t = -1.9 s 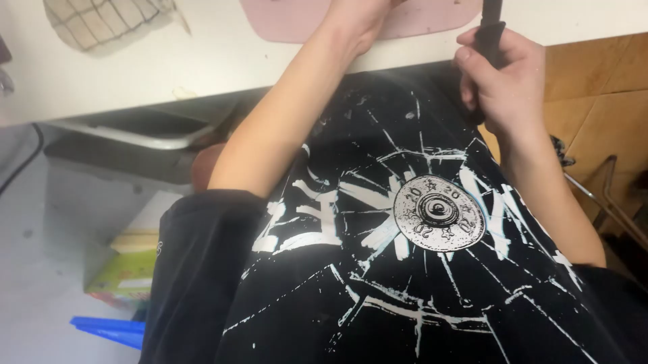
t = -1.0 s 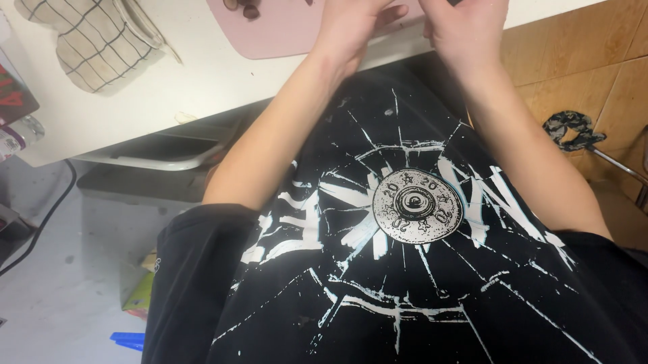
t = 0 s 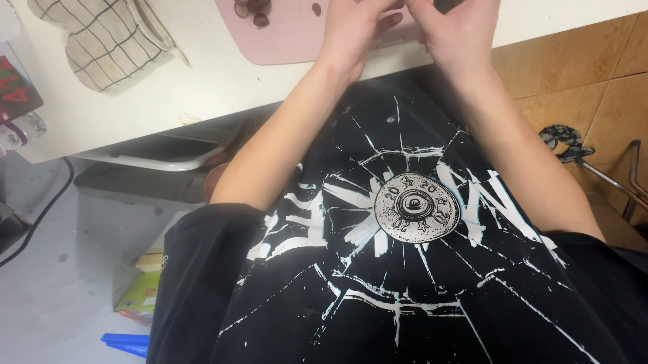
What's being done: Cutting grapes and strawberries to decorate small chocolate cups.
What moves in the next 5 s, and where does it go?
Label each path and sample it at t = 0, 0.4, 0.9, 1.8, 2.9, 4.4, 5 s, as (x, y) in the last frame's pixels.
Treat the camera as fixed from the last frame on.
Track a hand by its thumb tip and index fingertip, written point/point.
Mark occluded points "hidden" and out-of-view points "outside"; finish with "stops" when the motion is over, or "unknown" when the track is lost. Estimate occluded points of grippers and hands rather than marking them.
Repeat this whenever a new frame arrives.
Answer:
black-handled knife: (448, 4) (449, 4) outside outside outside outside (596, 168)
left hand: outside outside outside outside (406, 6)/outside (387, 2)/outside (352, 19)/outside
right hand: outside outside outside/(420, 3) outside (414, 4)/outside (415, 2)/outside (553, 230)/(543, 208)

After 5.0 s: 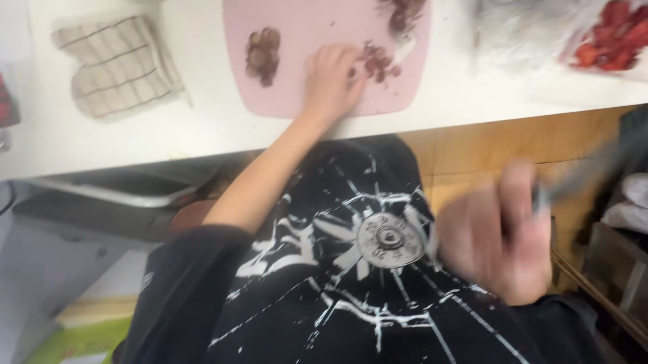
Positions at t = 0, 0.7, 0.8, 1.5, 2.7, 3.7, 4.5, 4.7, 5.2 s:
black-handled knife: (552, 190) (520, 128) (459, 107) (429, 73) (482, 54) (474, 59) (446, 96) (432, 134) (437, 138)
thin grape slice: hidden hidden hidden (368, 85) (420, 77) (413, 90) (382, 77) (379, 70) (380, 68)
left hand: (362, 77)/(361, 58) (343, 92)/(342, 86) (343, 89)/(342, 85) (362, 91)/(367, 80) (387, 69)/(391, 51) (404, 94)/(407, 86) (370, 83)/(387, 77) (368, 78)/(381, 71) (374, 79)/(380, 67)
right hand: (526, 233)/(517, 222) (460, 169)/(472, 156) (420, 140)/(430, 132) (394, 105)/(401, 98) (431, 76)/(448, 68) (418, 94)/(442, 79) (443, 126)/(431, 115) (437, 162)/(430, 145) (442, 163)/(434, 146)

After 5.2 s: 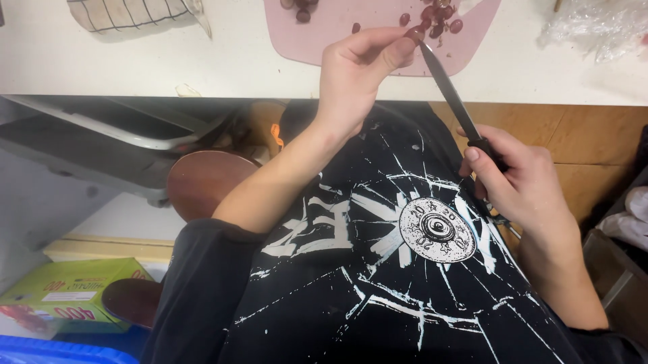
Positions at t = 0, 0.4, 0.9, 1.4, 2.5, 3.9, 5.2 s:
black-handled knife: (466, 123) (464, 126) (463, 122) (461, 126) (507, 48) (458, 121) (459, 124)
thin grape slice: (414, 35) (414, 37) (414, 36) (414, 43) (442, 54) (418, 36) (424, 40)
left hand: (407, 49)/(412, 35) (405, 50)/(411, 37) (406, 50)/(410, 36) (399, 50)/(413, 46) (423, 61)/(438, 45) (399, 42)/(414, 43) (405, 49)/(420, 42)
right hand: (468, 152)/(461, 132) (466, 154)/(459, 134) (466, 151)/(458, 129) (470, 153)/(452, 140) (458, 59)/(488, 31) (471, 147)/(454, 140) (472, 148)/(451, 148)

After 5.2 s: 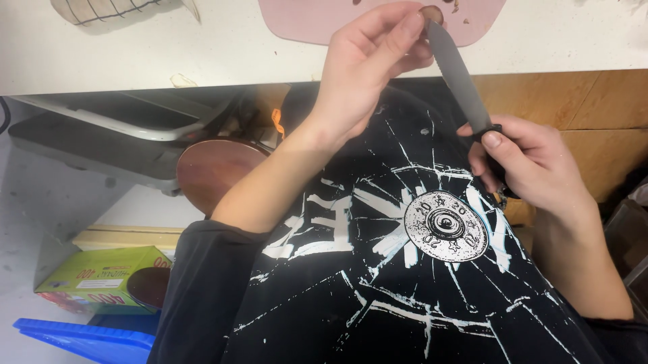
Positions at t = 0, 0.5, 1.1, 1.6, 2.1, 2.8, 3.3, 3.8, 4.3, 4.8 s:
black-handled knife: (473, 109) (469, 120) (461, 76) (465, 57) (413, 51) (380, 70) (369, 81) (397, 76) (417, 61) (418, 56)
thin grape slice: (431, 16) (436, 23) (350, 2) (307, 6) hidden hidden hidden hidden hidden hidden
small grape end piece: (356, 1) (356, 1) (356, 1) (356, 1) (356, 1) outside hidden hidden hidden hidden
left hand: (409, 28)/(427, 19) (414, 34)/(434, 27) (337, 11)/outside (302, 12)/(304, 7) (295, 7)/(307, 17) (341, 3)/outside outside outside outside outside
right hand: (488, 136)/(465, 135) (487, 143)/(458, 144) (459, 99)/(457, 91) (469, 88)/(462, 81) (428, 71)/(423, 66) (382, 86)/(370, 84) (371, 103)/(357, 97) (398, 91)/(386, 87) (418, 77)/(403, 71) (418, 78)/(405, 72)

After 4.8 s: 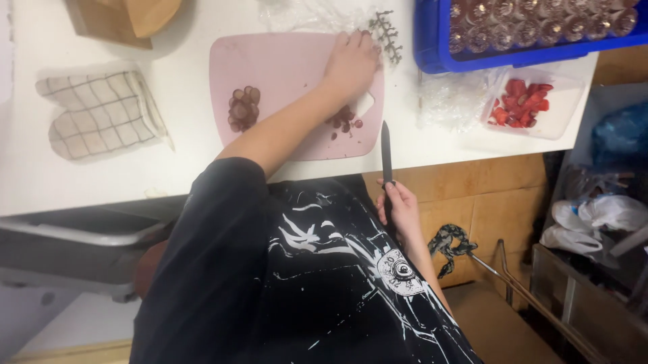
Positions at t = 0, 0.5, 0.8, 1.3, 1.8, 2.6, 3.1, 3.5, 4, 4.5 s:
black-handled knife: (387, 172) (390, 173) (388, 170) (366, 155) (354, 149) (368, 152) (354, 151) (350, 143) (356, 150) (352, 147)
bunch of red grapes: (373, 53) (362, 37) (366, 46) hidden hidden hidden hidden hidden hidden hidden
left hand: (374, 66)/(370, 52) (373, 60)/(371, 40) (364, 79)/(365, 61) (340, 137)/(336, 122) (343, 132)/(340, 121) stops
right hand: (389, 185)/(379, 181) (392, 185)/(381, 183) (390, 182)/(379, 179) (369, 173)/(360, 167) (360, 168)/(352, 163) (373, 174)/(366, 166) (363, 172)/(358, 165) (358, 165)/(354, 159) (365, 174)/(359, 166) (360, 169)/(356, 163)

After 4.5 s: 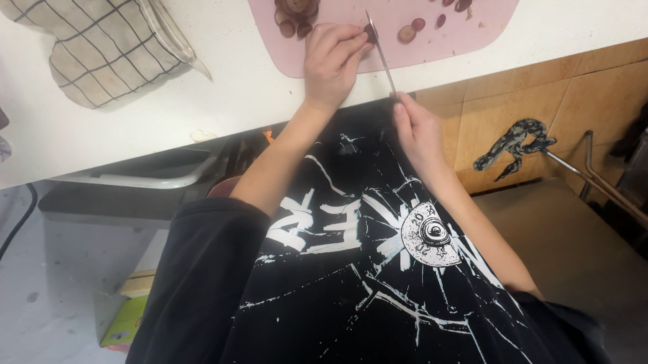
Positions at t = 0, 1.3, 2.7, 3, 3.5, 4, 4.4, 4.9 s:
black-handled knife: (387, 73) (399, 72) (384, 57) (395, 92) (429, 71) (433, 51) (449, 79) (453, 111)
single red grape: (370, 33) (371, 32) (370, 26) (362, 26) (373, 43) (419, 62) (402, 44) (387, 36)
left hand: (369, 46)/(364, 38) (371, 46)/(367, 37) (369, 35)/(366, 20) (362, 32)/(359, 13) (367, 50)/(366, 28) (405, 74)/(414, 48) (383, 51)/(404, 23) (382, 43)/(386, 12)
right hand: (398, 105)/(393, 94) (407, 108)/(397, 99) (391, 85)/(387, 73) (405, 123)/(402, 111) (432, 98)/(418, 90) (402, 85)/(424, 46) (448, 112)/(448, 87) (460, 146)/(457, 124)

